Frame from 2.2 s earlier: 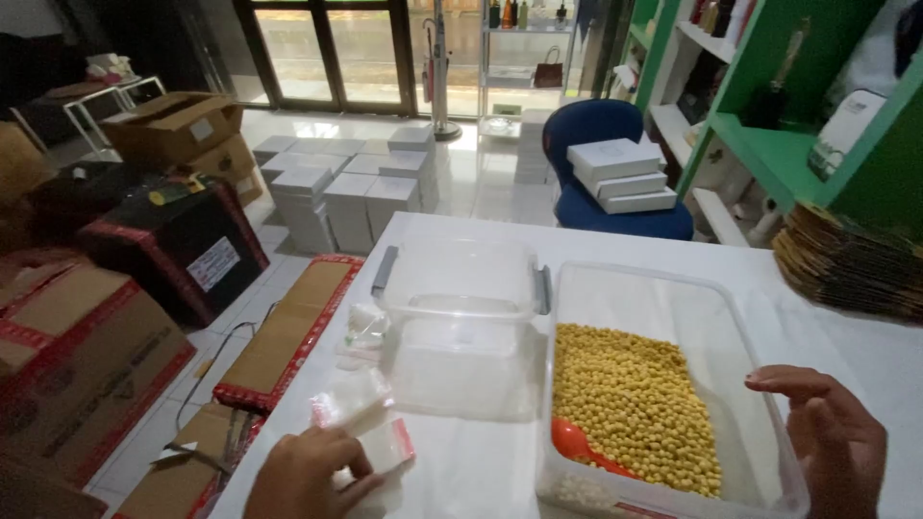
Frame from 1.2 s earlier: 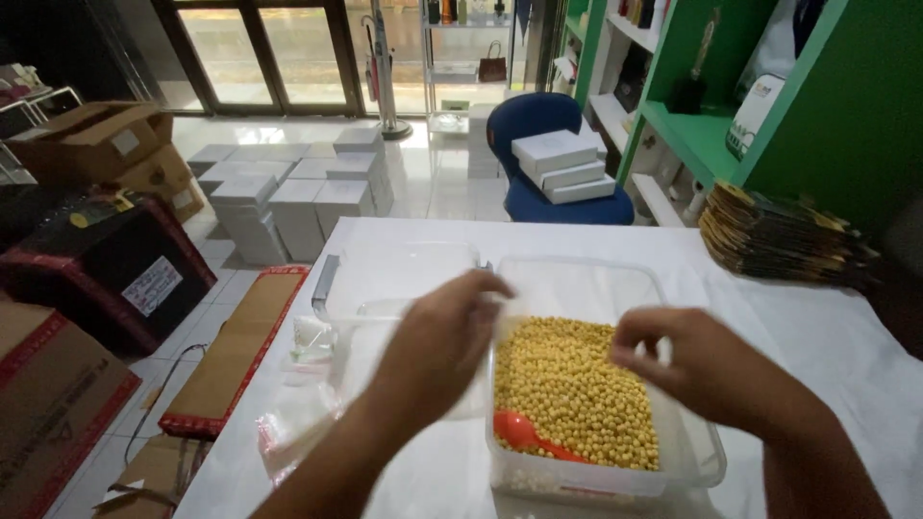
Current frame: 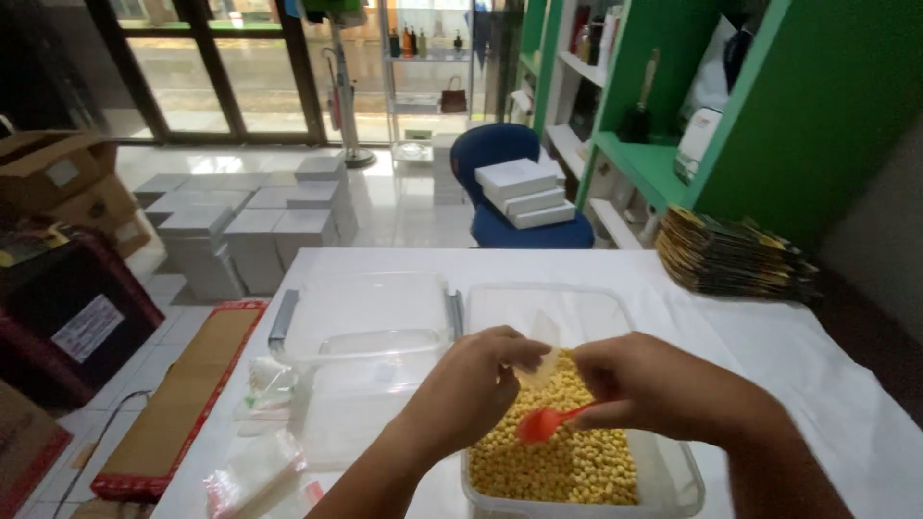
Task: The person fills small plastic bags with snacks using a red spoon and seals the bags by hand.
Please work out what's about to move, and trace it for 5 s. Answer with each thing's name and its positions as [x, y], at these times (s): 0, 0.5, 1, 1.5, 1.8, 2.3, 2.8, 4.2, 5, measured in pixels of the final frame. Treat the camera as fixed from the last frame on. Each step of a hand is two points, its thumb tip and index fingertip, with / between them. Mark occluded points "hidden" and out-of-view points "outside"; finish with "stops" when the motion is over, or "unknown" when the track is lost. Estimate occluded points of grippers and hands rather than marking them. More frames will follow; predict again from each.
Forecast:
red plastic spoon: [565, 417] [576, 319] [540, 345] [562, 317] [553, 328] [537, 337] [558, 321] [586, 316] [571, 446]
small clear plastic bag: [539, 360] [535, 363] [543, 364] [550, 358] [548, 359] [546, 372] [542, 356] [547, 366] [514, 412]
left hand: [500, 371]/[549, 355] [527, 368]/[540, 355] [552, 382]/[543, 382] [554, 360]/[525, 366] [558, 362]/[556, 368] [532, 389]/[522, 402] [569, 387]/[562, 327] [565, 363]/[564, 335] [536, 433]/[535, 395]
right hand: [570, 432]/[611, 401] [587, 361]/[587, 360] [553, 379]/[574, 390] [548, 365]/[572, 374] [542, 378]/[563, 387] [567, 376]/[582, 383] [553, 359]/[579, 375] [606, 320]/[591, 335] [599, 453]/[592, 461]

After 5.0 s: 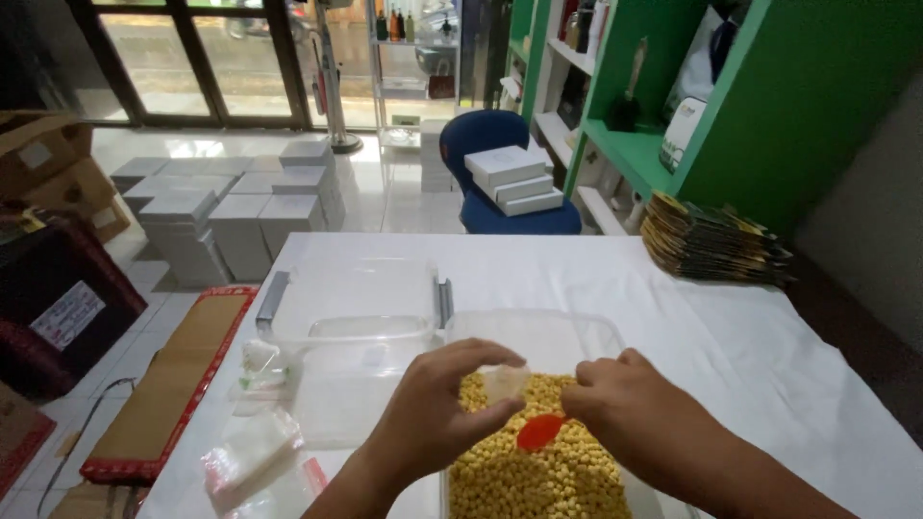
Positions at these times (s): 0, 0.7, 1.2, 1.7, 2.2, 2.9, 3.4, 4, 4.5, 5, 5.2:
red plastic spoon: [557, 422] [581, 411] [588, 351] [569, 367] [601, 389] [562, 457] [611, 385] [590, 399] [603, 382] [549, 505] [558, 492]
small clear plastic bag: [505, 385] [501, 393] [506, 393] [501, 399] [507, 390] [506, 388] [518, 410] [517, 416] [517, 411] [509, 382] [509, 383]
left hand: [525, 404]/[525, 370] [522, 401]/[522, 377] [533, 415]/[524, 380] [535, 418]/[525, 385] [532, 393]/[527, 369] [530, 402]/[515, 376] [536, 434]/[526, 410] [542, 439]/[529, 415] [540, 437]/[524, 413] [531, 392]/[515, 372] [532, 392]/[516, 373]
right hand: [583, 427]/[576, 434] [585, 403]/[587, 422] [599, 347]/[602, 360] [592, 356]/[601, 368] [641, 382]/[644, 394] [577, 443]/[596, 454] [622, 377]/[639, 399] [607, 384]/[641, 405] [637, 389]/[645, 398] [581, 485]/[594, 484] outside

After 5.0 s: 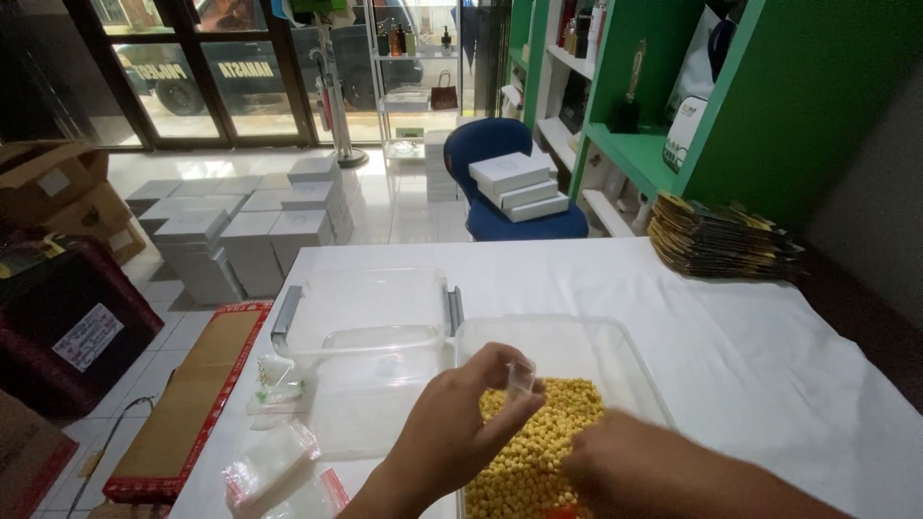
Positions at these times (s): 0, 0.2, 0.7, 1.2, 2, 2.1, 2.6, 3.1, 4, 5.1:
red plastic spoon: [565, 512] [573, 499] [597, 459] [615, 389] [602, 395] [598, 393] [604, 389] [578, 504] [600, 489] [600, 489]
small clear plastic bag: [519, 389] [518, 390] [518, 409] [526, 422] [523, 422] [523, 423] [520, 420] [524, 419] [539, 392] [543, 357]
left hand: [541, 398]/[525, 379] [542, 399]/[526, 380] [546, 428]/[534, 400] [552, 447]/[543, 418] [553, 445]/[541, 417] [553, 442]/[543, 414] [548, 432]/[538, 412] [556, 414]/[525, 412] [543, 365]/[546, 373] [535, 335]/[530, 339]
right hand: [596, 491]/[610, 490] outside [603, 449]/[634, 462] [628, 385]/[658, 400] [615, 387]/[647, 407] [608, 384]/[644, 407] [613, 385]/[638, 404] [601, 488]/[626, 506] [560, 370]/[571, 380] [562, 337]/[575, 348]

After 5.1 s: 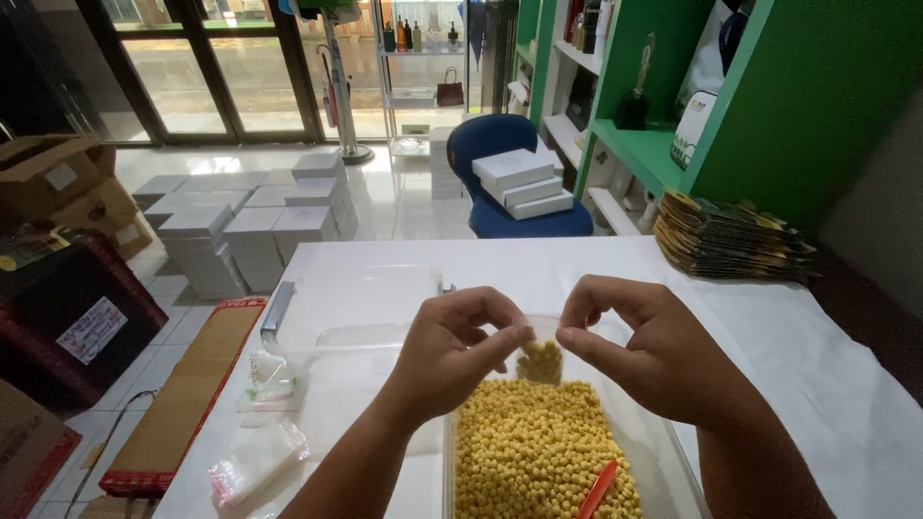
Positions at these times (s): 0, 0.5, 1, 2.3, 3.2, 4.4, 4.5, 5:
small clear plastic bag: [539, 355] [544, 357] [545, 363] [417, 297] [404, 360] stops
small clear plastic bag: hidden hidden hidden hidden outside [479, 321] [491, 302] [519, 315]
left hand: [530, 331]/[525, 335] [536, 332]/[531, 340] [545, 339]/[535, 346] [410, 285]/[405, 293] outside [489, 333]/[464, 341] [497, 313]/[483, 321] [521, 316]/[507, 320]
right hand: [558, 334]/[573, 345] [557, 333]/[560, 343] [546, 343]/[556, 350] [520, 387]/[519, 350] [511, 425]/[522, 418] [509, 422]/[524, 376] [513, 380]/[523, 350] [528, 325]/[538, 342]

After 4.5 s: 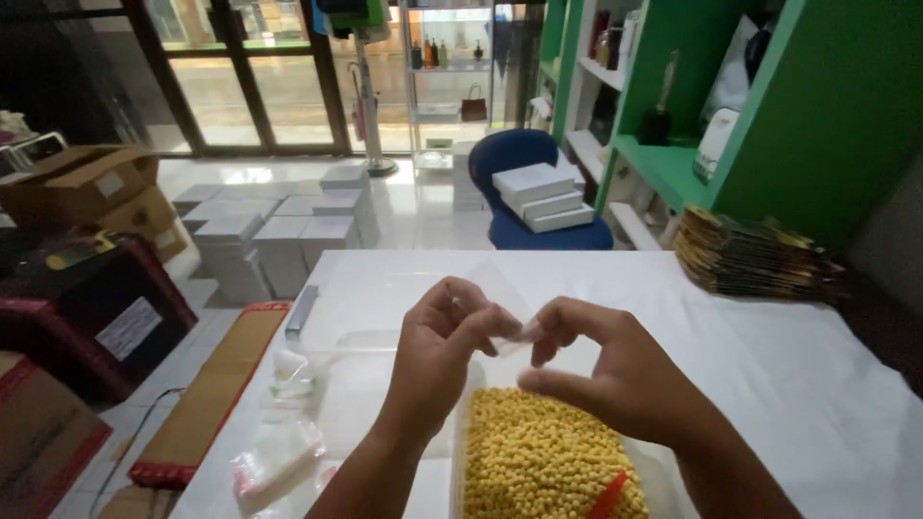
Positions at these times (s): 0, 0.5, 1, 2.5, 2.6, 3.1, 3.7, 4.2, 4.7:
small clear plastic bag: [498, 306] [524, 320] [545, 341] [533, 358] [533, 360] [532, 364] [545, 358] [543, 350] [543, 349]
left hand: [503, 316]/[488, 323] [527, 321]/[513, 324] [549, 342]/[519, 373] [529, 348]/[553, 348] [529, 352]/[551, 366] [532, 359]/[535, 378] [558, 391]/[555, 330] [551, 369]/[545, 327] [551, 367]/[552, 333]
right hand: [516, 381]/[528, 354] [533, 329]/[543, 347] [531, 358]/[543, 373] [519, 369]/[516, 383] [524, 362]/[508, 379] [536, 357]/[531, 389] [554, 359]/[555, 392] [555, 345]/[568, 380] [566, 304]/[559, 360]

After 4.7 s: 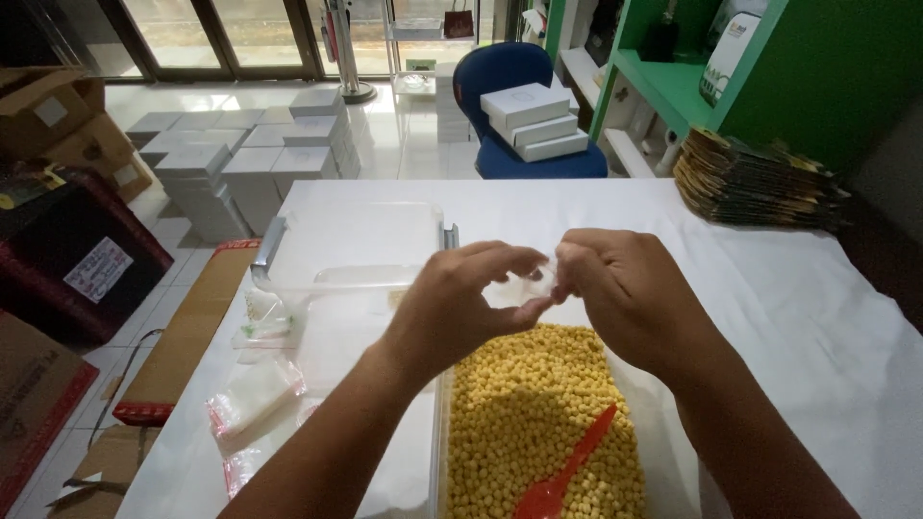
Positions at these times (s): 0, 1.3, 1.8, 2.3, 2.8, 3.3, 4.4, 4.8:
red plastic spoon: [568, 469] [568, 469] [568, 469] [536, 407] [508, 354] [510, 368] [575, 255] [517, 409]
small clear plastic bag: [534, 284] [538, 285] [537, 299] [534, 289] [523, 286] [526, 291] [520, 319] [525, 282]
clear plastic tub of yellow snacks: [564, 404] [560, 377] [563, 343] [548, 355] stops
left hand: [542, 303]/[544, 267] [553, 305]/[547, 277] [556, 318]/[549, 291] [554, 310]/[550, 285] [545, 307]/[541, 263] [546, 308]/[547, 287] [532, 340]/[531, 318] [538, 275]/[541, 257]
right hand: [562, 232]/[552, 296] [636, 300]/[655, 309] [637, 298]/[655, 305] [553, 447]/[597, 441] [574, 392]/[582, 389] [558, 403]/[550, 423] [637, 285]/[645, 292] [574, 410]/[582, 423]

